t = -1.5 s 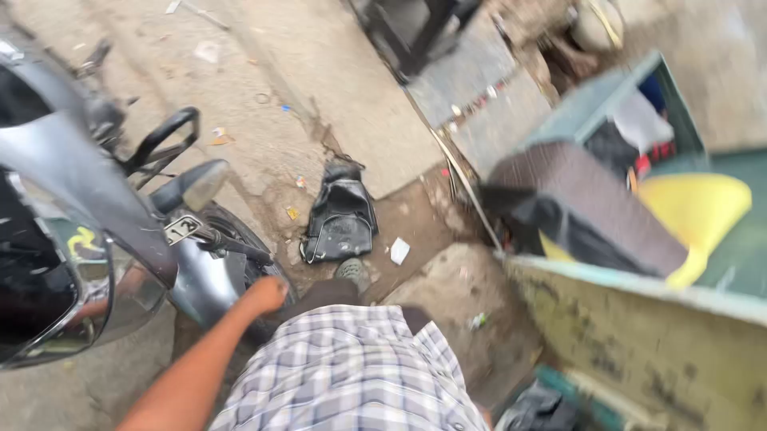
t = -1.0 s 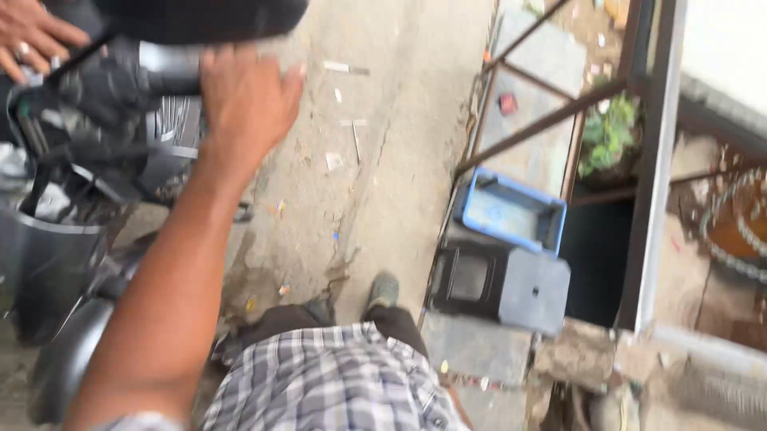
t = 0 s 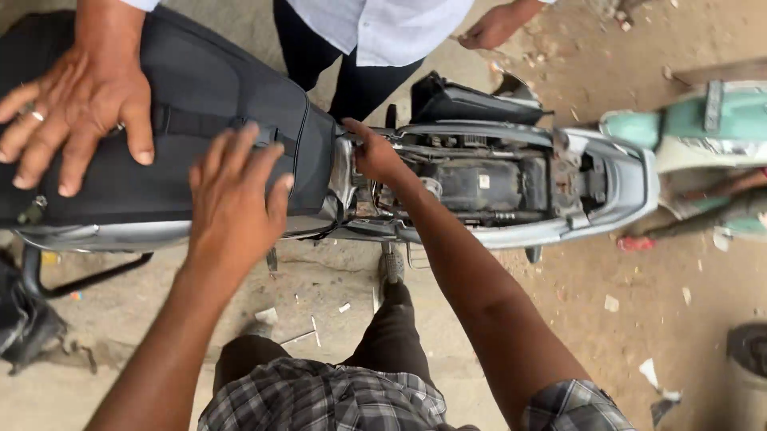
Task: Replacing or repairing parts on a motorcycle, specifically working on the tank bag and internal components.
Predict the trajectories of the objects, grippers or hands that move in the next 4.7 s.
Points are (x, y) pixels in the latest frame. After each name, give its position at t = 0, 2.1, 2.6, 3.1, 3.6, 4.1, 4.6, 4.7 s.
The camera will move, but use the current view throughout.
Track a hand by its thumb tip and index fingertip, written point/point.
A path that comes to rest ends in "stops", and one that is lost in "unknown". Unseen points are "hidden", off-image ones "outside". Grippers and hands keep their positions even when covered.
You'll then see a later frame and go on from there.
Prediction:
black motorcycle tank bag cover with straps: (168, 120) (196, 135) (144, 151) (139, 178) (136, 159) (283, 140) (305, 156) (304, 151)
right hand: (361, 154)/(346, 126) (342, 98)/(329, 94) (2, 206)/outside (25, 268)/outside (329, 133)/(322, 134) (338, 118)/(341, 122) (330, 133)/(337, 129) (331, 131)/(338, 126)

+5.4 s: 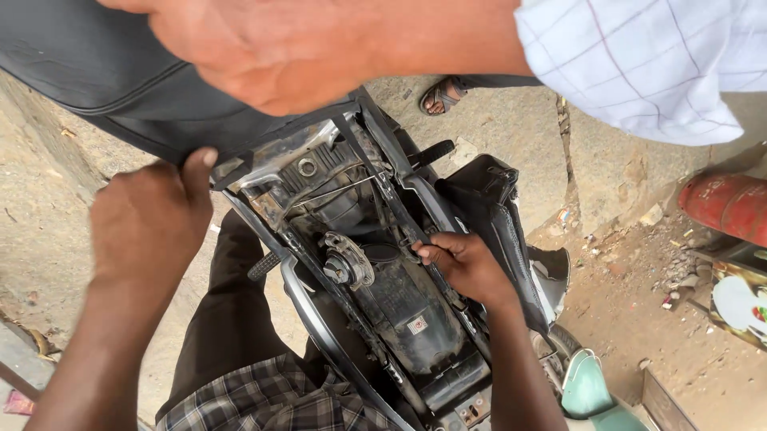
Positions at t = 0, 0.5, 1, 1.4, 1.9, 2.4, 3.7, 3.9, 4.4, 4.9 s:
black motorcycle tank bag cover with straps: (120, 78) (173, 120) (186, 89) (160, 64) (172, 43) (196, 16) (222, 24) (224, 26) (229, 19) (238, 26)
long thin metal needle tool: (354, 183) (354, 183) (354, 183) (354, 183) (355, 185) (523, 153) (431, 113) (418, 110) (416, 112) (417, 106)
left hand: (211, 168)/(176, 219) (339, 181)/(343, 175) (350, 116)/(372, 78) (378, 105)/(381, 96) (378, 117)/(370, 93) (342, 101)/(339, 102) (348, 113)/(345, 120) (351, 116)/(355, 121) (356, 112)/(367, 108) (360, 111)/(371, 107)
right hand: (416, 255)/(413, 255) (462, 214)/(460, 208) (384, 124)/(389, 119) (397, 139)/(401, 130) (376, 187)/(375, 169) (478, 174)/(471, 171) (398, 115)/(405, 113) (384, 116)/(391, 112) (381, 114)/(388, 112) (400, 100)/(390, 110)

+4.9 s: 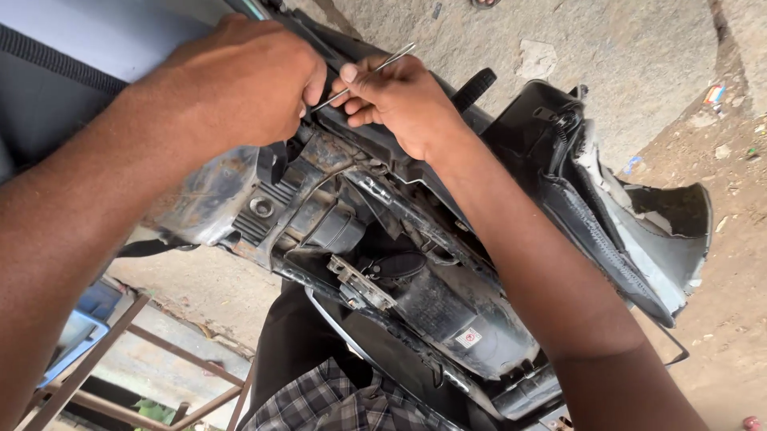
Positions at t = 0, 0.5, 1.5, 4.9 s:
long thin metal needle tool: (363, 77) (348, 83) (357, 80) hidden
left hand: (286, 118)/(303, 103) (279, 121)/(309, 97) (291, 102)/(284, 88) unknown
right hand: (346, 73)/(340, 90) (332, 79)/(335, 97) (339, 69)/(334, 80) unknown

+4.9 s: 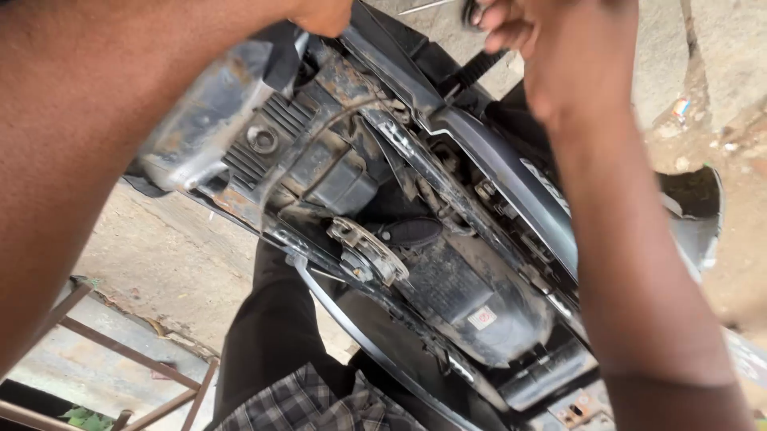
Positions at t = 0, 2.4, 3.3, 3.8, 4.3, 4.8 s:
long thin metal needle tool: hidden (389, 111) (342, 52) (400, 45) (427, 163) (497, 44)

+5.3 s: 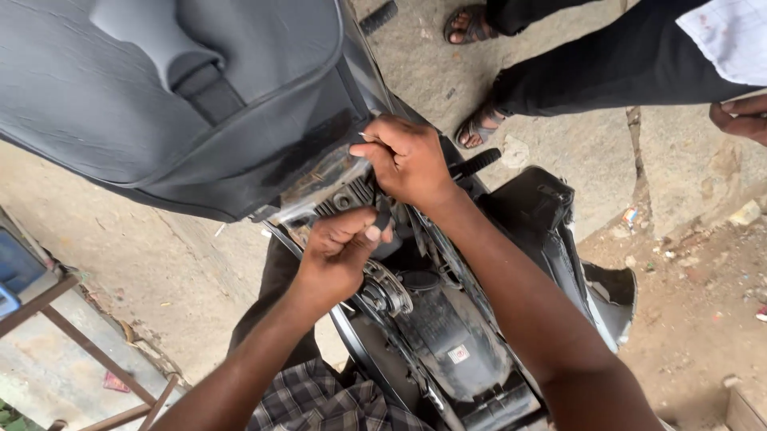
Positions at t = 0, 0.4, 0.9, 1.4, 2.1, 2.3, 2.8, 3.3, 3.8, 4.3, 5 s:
black motorcycle tank bag cover with straps: (168, 90) (160, 78) (158, 53) (187, 69) (169, 60) (166, 54) (172, 70) (178, 75) (183, 82) (188, 84) (164, 66)
long thin metal needle tool: (366, 138) (388, 152) (412, 167) (424, 166) (405, 155) (400, 151) (386, 143) (411, 172) (434, 198) (480, 188) hidden
left hand: (383, 226)/(386, 237) (383, 240)/(385, 252) (405, 251)/(416, 252) (384, 186)/(392, 167) (369, 182)/(368, 155) (369, 176)/(368, 152) (369, 176)/(367, 155) (370, 178)/(368, 156) (381, 163)/(372, 155) (394, 206)/(397, 165) (372, 169)/(368, 168)
right hand: (354, 143)/(369, 137) (365, 153)/(381, 150) (391, 178)/(390, 191) (412, 182)/(402, 186) (386, 133)/(380, 120) (385, 131)/(381, 121) (381, 169)/(369, 139) (396, 155)/(393, 147) (438, 196)/(442, 181) (450, 204)/(449, 185) (390, 129)/(388, 119)

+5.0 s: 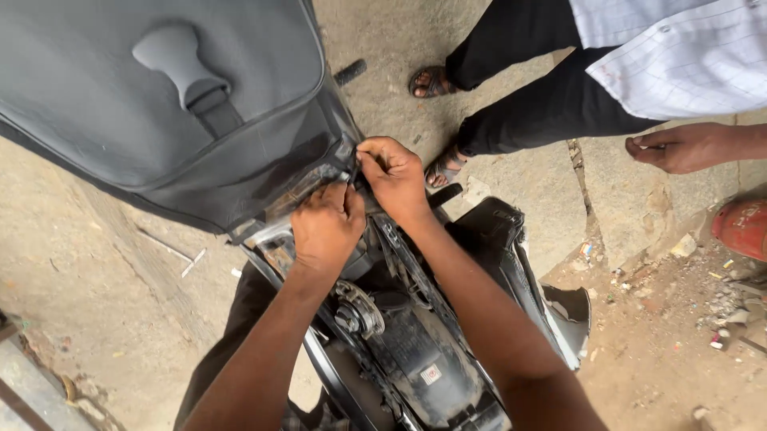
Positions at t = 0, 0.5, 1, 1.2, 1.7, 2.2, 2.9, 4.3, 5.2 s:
black motorcycle tank bag cover with straps: (168, 96) (188, 115) (192, 116) (182, 110) (188, 114) (188, 122) (190, 123) (241, 127) (171, 115)
long thin metal needle tool: hidden hidden hidden hidden hidden hidden (440, 189) hidden (231, 279)
left hand: (349, 190)/(345, 189) (346, 193)/(340, 190) (346, 191)/(341, 192) (344, 187)/(339, 187) (346, 186)/(339, 182) (346, 190)/(340, 188) (349, 198)/(343, 200) (227, 262)/(225, 257) (233, 244)/(235, 245)
right hand: (364, 157)/(362, 149) (361, 187)/(354, 169) (401, 204)/(399, 197) (377, 165)/(380, 149) (363, 164)/(362, 158) (363, 194)/(350, 172) (388, 215)/(388, 202) (294, 406)/(282, 411) (225, 292)/(222, 283)

